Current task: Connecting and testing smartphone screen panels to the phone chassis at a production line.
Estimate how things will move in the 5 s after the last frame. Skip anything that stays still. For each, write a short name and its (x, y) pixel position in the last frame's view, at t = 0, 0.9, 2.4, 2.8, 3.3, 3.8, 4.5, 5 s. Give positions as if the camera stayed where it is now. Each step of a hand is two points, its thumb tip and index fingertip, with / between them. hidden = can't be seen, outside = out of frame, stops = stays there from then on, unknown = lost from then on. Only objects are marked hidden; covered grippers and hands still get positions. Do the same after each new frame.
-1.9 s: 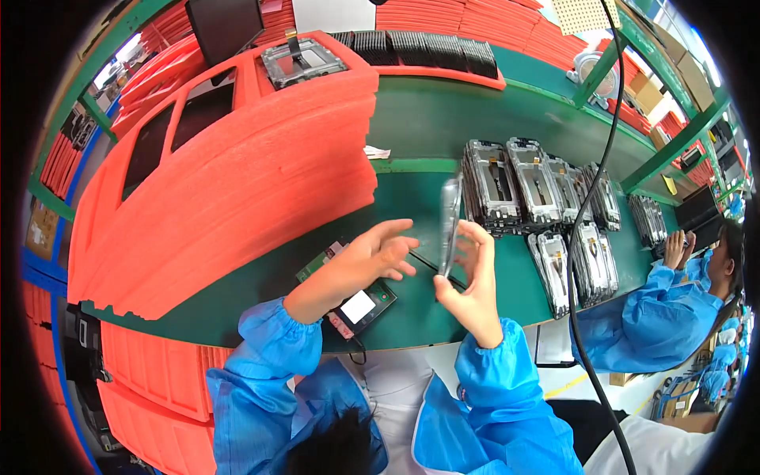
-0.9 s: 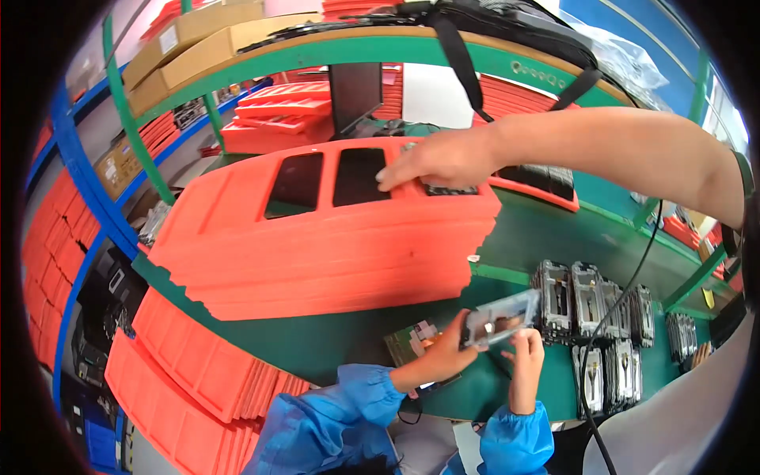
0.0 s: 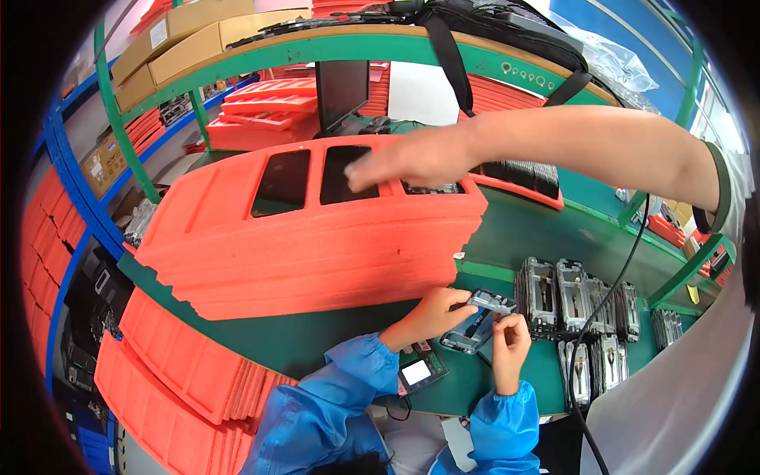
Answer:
smartphone screen panel with metal frame: (479, 322) (484, 318) (485, 338) (480, 342) (475, 331) (483, 342) (485, 333) (481, 332)
left hand: (472, 309)/(475, 305) (471, 314)/(472, 313) (471, 332)/(484, 329) (460, 335)/(483, 335) (463, 332)/(483, 326) (463, 343)/(485, 335) (446, 332)/(445, 315) (447, 332)/(444, 333)
right hand: (497, 325)/(502, 327) (489, 356)/(479, 345) (476, 344)/(472, 341) (474, 342)/(472, 338) (474, 334)/(468, 328) (484, 339)/(477, 331) (484, 332)/(474, 329) (481, 331)/(472, 326)

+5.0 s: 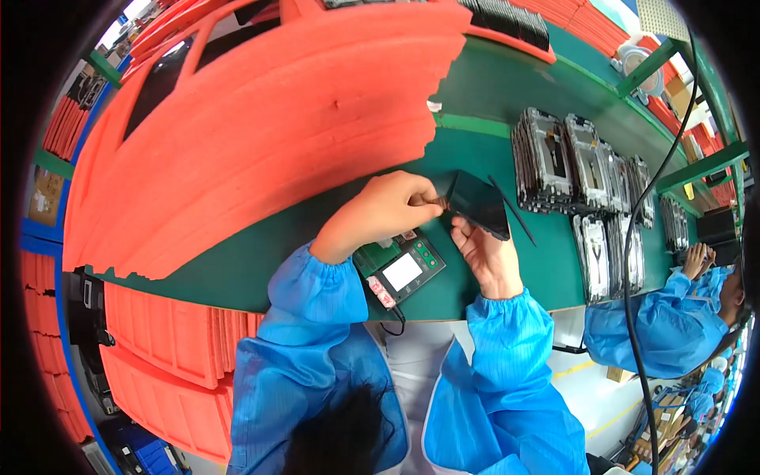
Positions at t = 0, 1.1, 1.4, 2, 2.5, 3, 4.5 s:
smartphone screen panel with metal frame: (477, 204) (472, 193) (466, 193) stops
left hand: (433, 209)/(428, 210) (450, 198)/(444, 215) (439, 206)/(434, 221) (447, 198)/(446, 218) (444, 198)/(445, 218) (449, 195)/(449, 216) (454, 194)/(440, 217)
right hand: (477, 203)/(464, 197) (469, 201)/(459, 202) (470, 197)/(459, 197) (468, 194)/(453, 192) (468, 193)/(456, 195) (471, 190)/(458, 192) (473, 187)/(460, 191)

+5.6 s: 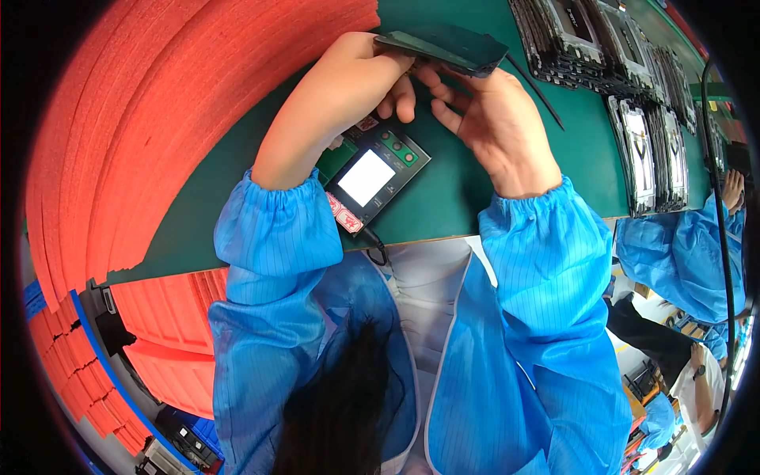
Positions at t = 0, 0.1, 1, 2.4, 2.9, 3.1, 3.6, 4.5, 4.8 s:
smartphone screen panel with metal frame: (441, 49) (441, 48) (441, 51) (436, 53) (428, 54) (429, 55) (421, 51) (413, 48) (409, 48)
left hand: (417, 54)/(426, 83) (417, 54)/(424, 84) (428, 59)/(431, 87) (429, 77)/(432, 83) (429, 74)/(424, 58) (422, 74)/(418, 60) (419, 67)/(409, 79) (418, 66)/(405, 50) (414, 67)/(400, 44)
right hand: (455, 42)/(435, 50) (455, 42)/(436, 49) (455, 48)/(436, 57) (481, 56)/(455, 59) (471, 59)/(446, 55) (471, 58)/(447, 54) (469, 52)/(429, 54) (459, 45)/(422, 49) (455, 45)/(420, 49)

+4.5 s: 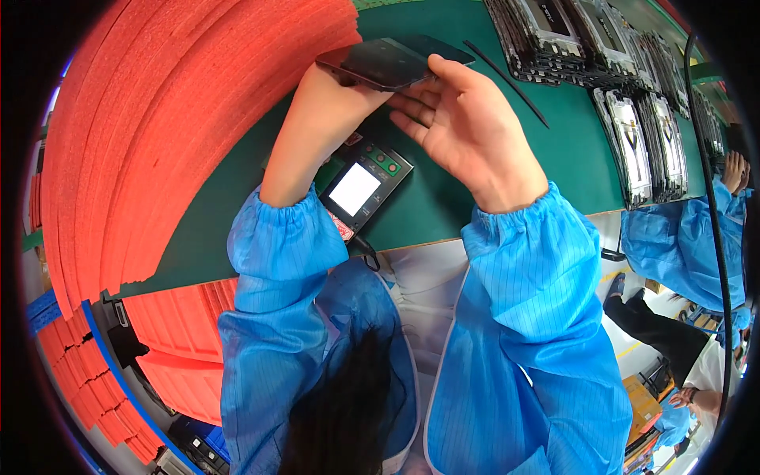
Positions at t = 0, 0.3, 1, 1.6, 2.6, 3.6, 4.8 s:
smartphone screen panel with metal frame: (389, 63) (386, 64) (395, 78) (424, 99) (383, 77) (366, 75) (366, 74)
left hand: (396, 80)/(385, 65) (394, 81)/(379, 59) (373, 209)/(358, 168) (411, 237)/(389, 186) (331, 61)/(346, 87) (314, 60)/(338, 85) (312, 61)/(334, 86)
right hand: (432, 55)/(398, 63) (428, 56)/(397, 63) (441, 78)/(426, 89) (462, 110)/(421, 102) (424, 95)/(390, 99) (449, 91)/(456, 5) (445, 80)/(420, 22)

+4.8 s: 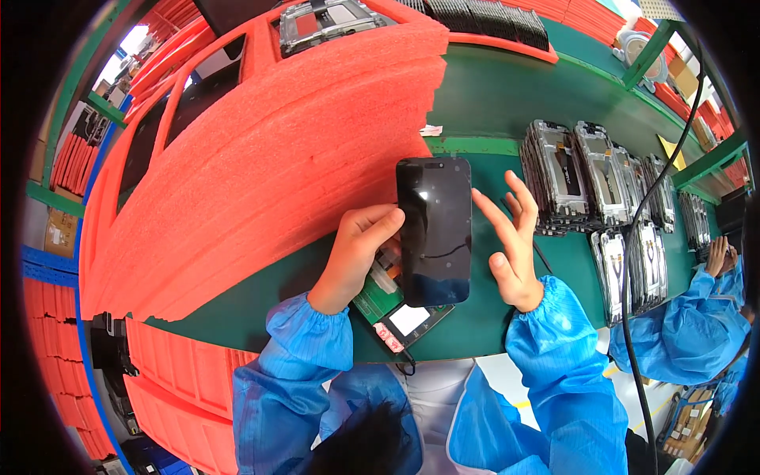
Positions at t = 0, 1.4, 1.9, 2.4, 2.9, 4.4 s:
smartphone screen panel with metal frame: (435, 232) (432, 230) (479, 211) (484, 209) (477, 215) (480, 203)
orange tester flex cable: hidden hidden (410, 252) (425, 236) (437, 222) (423, 250)
left hand: (398, 210)/(408, 233) (394, 204)/(413, 224) (397, 203)/(424, 212) (424, 226)/(426, 206) (434, 230)/(434, 215) (458, 192)/(462, 188)
right hand: (492, 256)/(479, 195) (496, 249)/(474, 218) (494, 222)/(494, 244) (496, 217)/(506, 240) (495, 220)/(499, 247) (452, 253)/(445, 254)

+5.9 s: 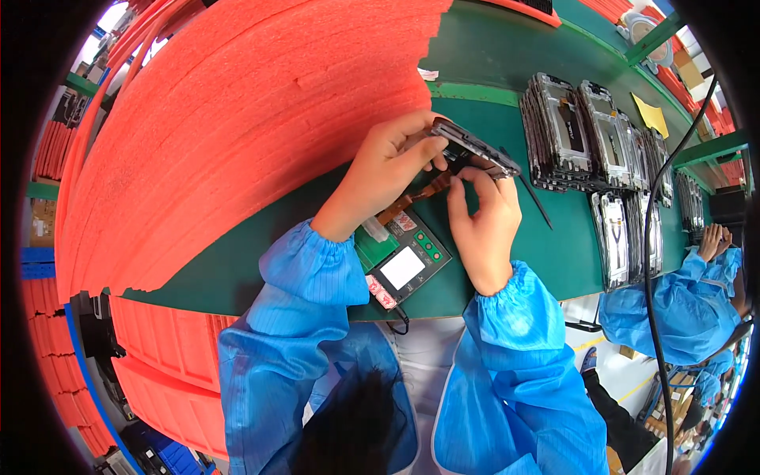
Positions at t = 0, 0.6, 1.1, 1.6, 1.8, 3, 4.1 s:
smartphone screen panel with metal frame: (475, 148) (482, 160) stops
orange tester flex cable: (416, 196) (438, 186) (441, 189) hidden hidden hidden hidden
left hand: (442, 139)/(456, 138) (438, 191)/(432, 184) (438, 189)/(436, 183) (441, 194)/(444, 187) stops

